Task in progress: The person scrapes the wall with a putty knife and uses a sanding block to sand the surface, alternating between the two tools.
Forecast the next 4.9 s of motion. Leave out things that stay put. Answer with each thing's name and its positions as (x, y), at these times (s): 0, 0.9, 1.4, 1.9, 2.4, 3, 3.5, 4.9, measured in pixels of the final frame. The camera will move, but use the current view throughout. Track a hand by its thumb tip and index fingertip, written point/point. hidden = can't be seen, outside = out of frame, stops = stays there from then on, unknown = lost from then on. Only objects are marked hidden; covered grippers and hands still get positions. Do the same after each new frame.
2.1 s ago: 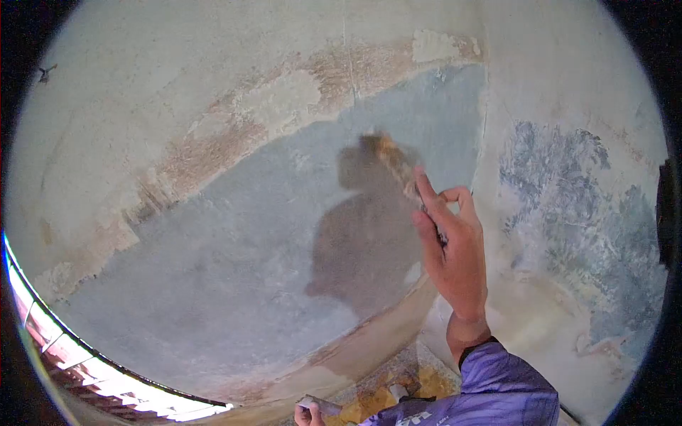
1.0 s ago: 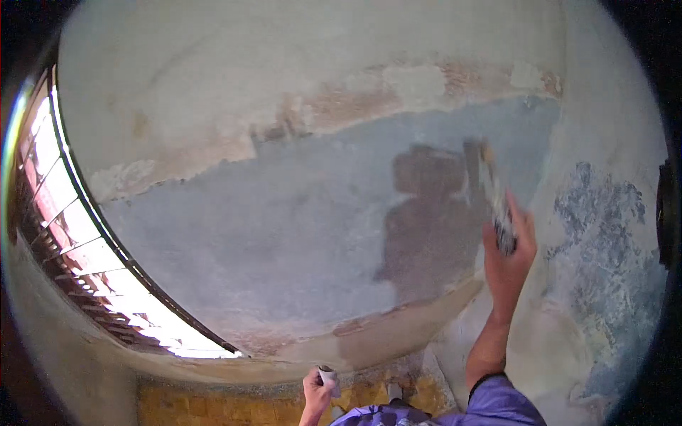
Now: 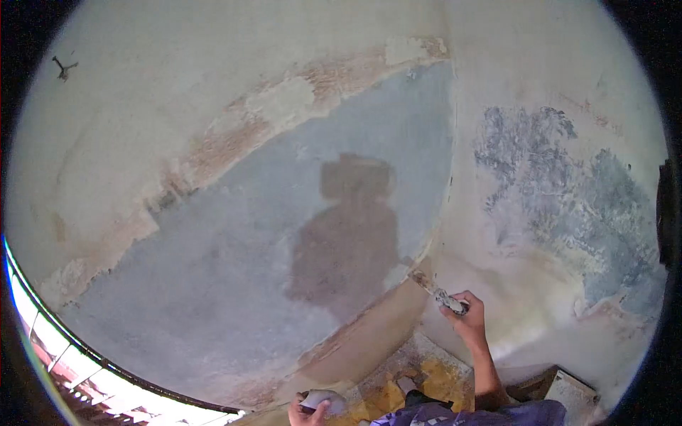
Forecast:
paint-crusted putty knife: (439, 295) (420, 147) (410, 232) (435, 311) (437, 287) (409, 295) (426, 355) (406, 153)
folded gray sandpaper block: (323, 403) (335, 393) (335, 396) (355, 372) (387, 350) (387, 368) outside (279, 270)
left hand: (326, 402)/(311, 390) (344, 396)/(330, 390) (339, 408)/(333, 402) (359, 382)/(350, 367) (392, 361)/(376, 350) (393, 378)/(368, 376) outside (290, 268)/(277, 257)
right hand: (444, 307)/(451, 301) (417, 160)/(423, 145) (420, 245)/(426, 232) (440, 322)/(444, 315) (443, 294)/(445, 289) (419, 301)/(419, 295) (438, 362)/(438, 355) (416, 176)/(415, 146)

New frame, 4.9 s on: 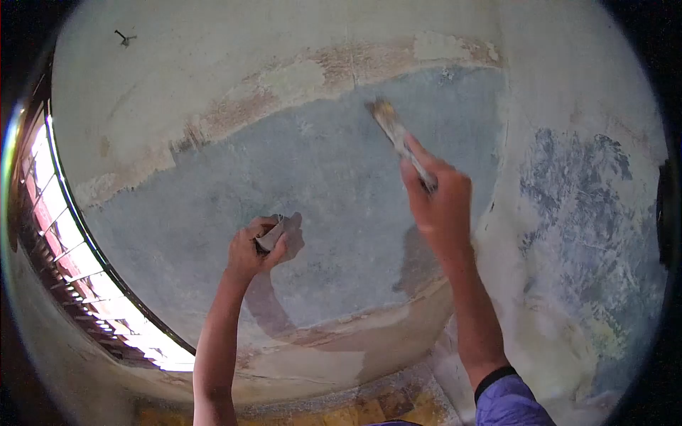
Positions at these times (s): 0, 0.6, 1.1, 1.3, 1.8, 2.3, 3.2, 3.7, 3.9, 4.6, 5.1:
paint-crusted putty knife: (403, 145) (392, 128) (393, 130) (395, 162) (417, 395) (398, 349) (230, 185) (241, 152) (259, 148) (317, 112) (331, 160)
folded gray sandpaper block: (271, 236) (275, 237) (276, 237) (274, 237) (308, 371) (305, 399) (201, 375) (202, 365) (206, 362) (194, 334) (199, 315)
left hand: (282, 238)/(273, 224) (288, 241)/(271, 235) (285, 239)/(276, 227) (287, 239)/(269, 229) (322, 370)/(304, 362) (316, 398)/(301, 396) (212, 377)/(197, 368) (212, 370)/(201, 359) (216, 369)/(205, 357) (210, 335)/(191, 330) (216, 312)/(199, 312)
right hand: (410, 172)/(417, 140) (396, 146)/(402, 125) (397, 149)/(404, 125) (400, 185)/(407, 162) (414, 398)/(415, 390) (397, 364)/(403, 362) (225, 206)/(241, 183) (234, 172)/(255, 152) (253, 165)/(276, 149) (307, 139)/(332, 109) (327, 161)/(327, 110)

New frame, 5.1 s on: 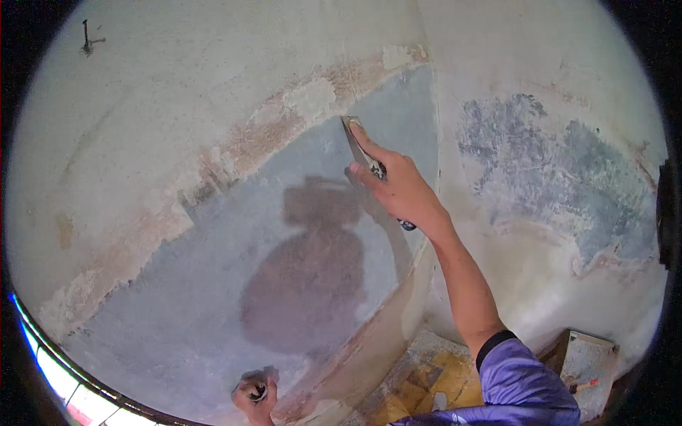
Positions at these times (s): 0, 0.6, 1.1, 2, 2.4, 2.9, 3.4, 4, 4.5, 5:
paint-crusted putty knife: (374, 166) (375, 148) (372, 131) (407, 154) (383, 157) (382, 150) (389, 146) (382, 151) (387, 155) (388, 146)
folded gray sandpaper block: (256, 392) (257, 396) (253, 403) (393, 291) (401, 224) (410, 200) hidden hidden hidden hidden
left hand: (271, 378)/(254, 390) (256, 383)/(256, 388) (251, 384)/(246, 390) (400, 280)/(394, 292) (410, 207)/(410, 218) (415, 182)/(410, 185) (417, 169)/(419, 179) (408, 173)/(410, 188) (411, 171)/(411, 188) (416, 165)/(409, 181)
right hand: (367, 169)/(358, 123) (381, 164)/(365, 123) (375, 141)/(367, 122) (388, 120)/(388, 135) (371, 115)/(372, 141) (366, 116)/(370, 134) (365, 110)/(372, 126) (363, 111)/(371, 130) (364, 112)/(368, 131) (366, 107)/(367, 125)

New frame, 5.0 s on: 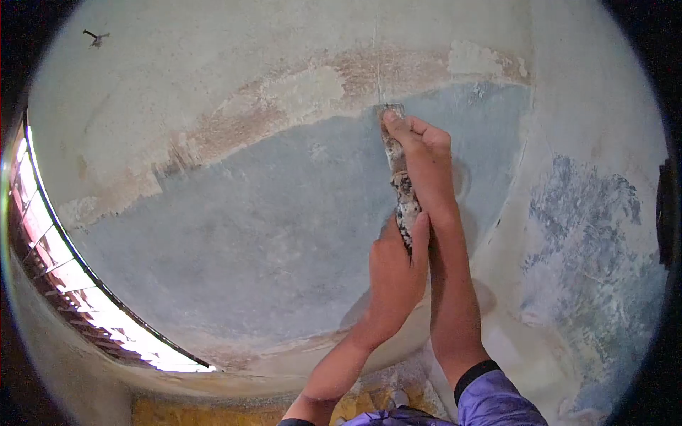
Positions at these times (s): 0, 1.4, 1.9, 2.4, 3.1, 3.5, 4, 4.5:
paint-crusted putty knife: (401, 177) (395, 183) (390, 183) (391, 191) (392, 181) (396, 170) (397, 178) (396, 182)
right hand: (389, 116)/(387, 140) (382, 121)/(382, 144) (377, 121)/(387, 149) (375, 125)/(383, 149) (379, 122)/(389, 150) (385, 111)/(391, 139) (380, 120)/(387, 145) (377, 117)/(386, 144)

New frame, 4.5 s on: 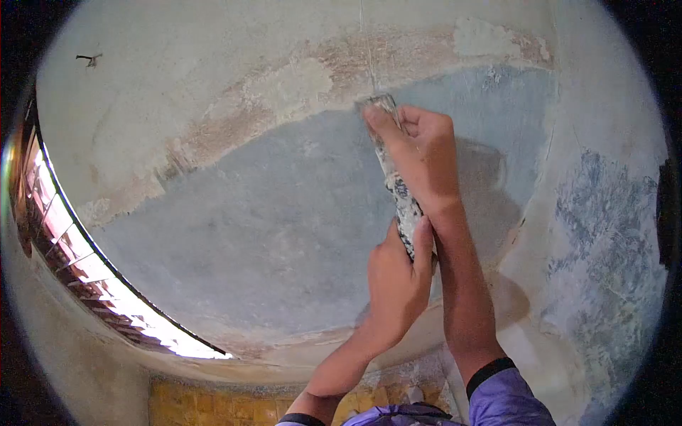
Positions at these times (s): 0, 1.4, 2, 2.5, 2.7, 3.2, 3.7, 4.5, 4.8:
paint-crusted putty knife: (395, 180) (407, 173) (409, 170) (408, 171) (404, 178) (403, 181) (414, 164) (406, 170) (405, 170)
left hand: (422, 216)/(417, 226) (433, 215)/(427, 226) (438, 213)/(431, 227) (435, 215)/(427, 229) (432, 217)/(424, 231) (431, 218)/(426, 232) (440, 211)/(432, 224) (437, 216)/(431, 233) (435, 216)/(429, 233)
right hand: (371, 108)/(385, 137) (386, 106)/(398, 136) (388, 103)/(401, 136) (383, 105)/(400, 136) (382, 111)/(398, 143) (380, 109)/(395, 141) (388, 100)/(402, 133) (381, 109)/(393, 135) (378, 107)/(391, 133)

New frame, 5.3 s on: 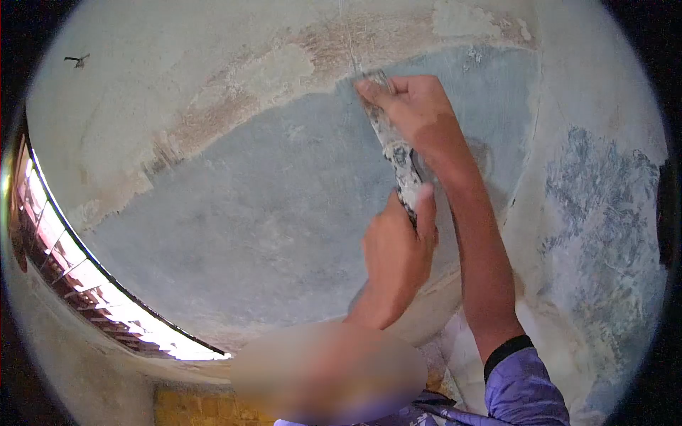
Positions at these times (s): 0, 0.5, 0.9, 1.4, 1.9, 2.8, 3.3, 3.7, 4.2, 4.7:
paint-crusted putty knife: (395, 150) (389, 153) (388, 159) (381, 164) (374, 159) (374, 159) (380, 171) (377, 170) (363, 150) (374, 182)
left hand: (429, 192)/(419, 212) (425, 183)/(410, 201) (421, 194)/(408, 213) (414, 202)/(401, 224) (406, 202)/(392, 221) (410, 205)/(393, 223) (407, 204)/(396, 225) (411, 208)/(395, 223) (400, 194)/(384, 211) (402, 219)/(396, 238)
right hand: (364, 91)/(380, 114) (352, 85)/(367, 104) (353, 95)/(367, 117) (349, 100)/(365, 126) (343, 100)/(361, 123) (346, 96)/(364, 124) (349, 103)/(367, 127) (347, 101)/(363, 127) (335, 89)/(357, 116) (351, 115)/(369, 139)

